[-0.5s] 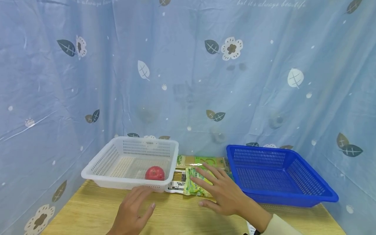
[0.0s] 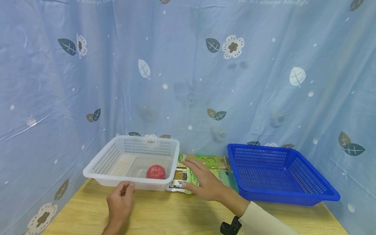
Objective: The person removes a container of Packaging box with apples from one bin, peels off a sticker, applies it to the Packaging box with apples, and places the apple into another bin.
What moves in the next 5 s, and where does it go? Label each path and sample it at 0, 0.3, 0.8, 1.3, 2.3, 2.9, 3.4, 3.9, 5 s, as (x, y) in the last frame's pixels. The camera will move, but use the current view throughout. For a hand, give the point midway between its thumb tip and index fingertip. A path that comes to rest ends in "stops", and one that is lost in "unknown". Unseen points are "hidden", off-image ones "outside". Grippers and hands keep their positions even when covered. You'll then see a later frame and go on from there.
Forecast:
clear plastic box with red apple: (150, 170) (150, 170) (150, 170) (150, 170) hidden (142, 167) (145, 161) (151, 160) (181, 174)
left hand: (132, 186) (117, 181) (103, 179) (102, 180) stops
right hand: (182, 173) (173, 168) (159, 162) (149, 164) unknown

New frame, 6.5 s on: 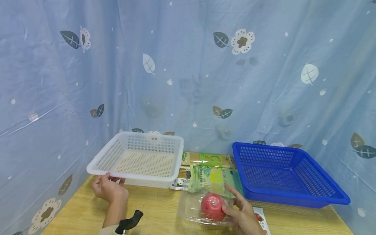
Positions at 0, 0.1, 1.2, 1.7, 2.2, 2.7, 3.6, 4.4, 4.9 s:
left hand: (105, 175) (105, 175) (133, 182) (168, 190) (183, 195) stops
right hand: (225, 197) (224, 199) (231, 202) (255, 213) (257, 222) stops

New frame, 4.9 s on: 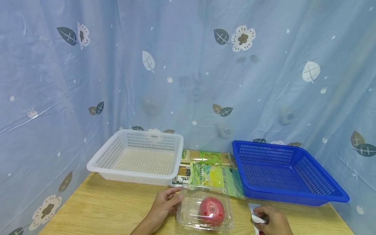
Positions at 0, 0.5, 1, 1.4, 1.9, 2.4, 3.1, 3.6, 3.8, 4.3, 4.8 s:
white fruit label sticker: (258, 220) (259, 222) (259, 220) (259, 220) (252, 208) (236, 203) (212, 202) (208, 204) stops
right hand: (256, 222) (258, 223) (256, 220) (256, 219) (249, 201) (231, 191) (209, 189) (203, 193) stops

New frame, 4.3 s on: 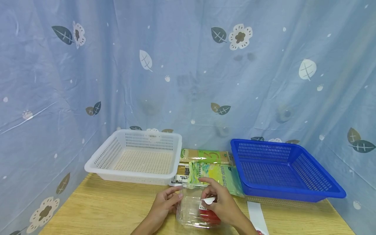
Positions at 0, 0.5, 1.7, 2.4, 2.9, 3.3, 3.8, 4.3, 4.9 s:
left hand: (183, 193) (183, 192) (183, 193) (185, 194) (185, 194) (184, 193) (185, 193) (185, 196) (186, 200)
right hand: (200, 193) (201, 194) (198, 200) (206, 198) (205, 192) (207, 190) (207, 200) (229, 176) (288, 164)

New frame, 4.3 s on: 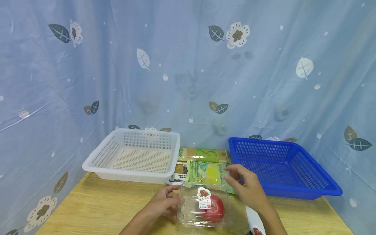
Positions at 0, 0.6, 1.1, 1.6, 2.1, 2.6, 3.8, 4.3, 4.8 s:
clear plastic box with red apple: (204, 207) (205, 207) (206, 207) (208, 205) (209, 190) (223, 167) (266, 168) (262, 170) (262, 173)
white fruit label sticker: (204, 198) (205, 198) (206, 198) (206, 198) (208, 186) (221, 163) (268, 164) (267, 167) (263, 170)
left hand: (183, 195) (183, 199) (184, 200) (184, 200) (185, 189) (199, 167) (253, 163) (254, 166) (246, 164)
right hand: (226, 175) (285, 163) (328, 188) (320, 193) stops

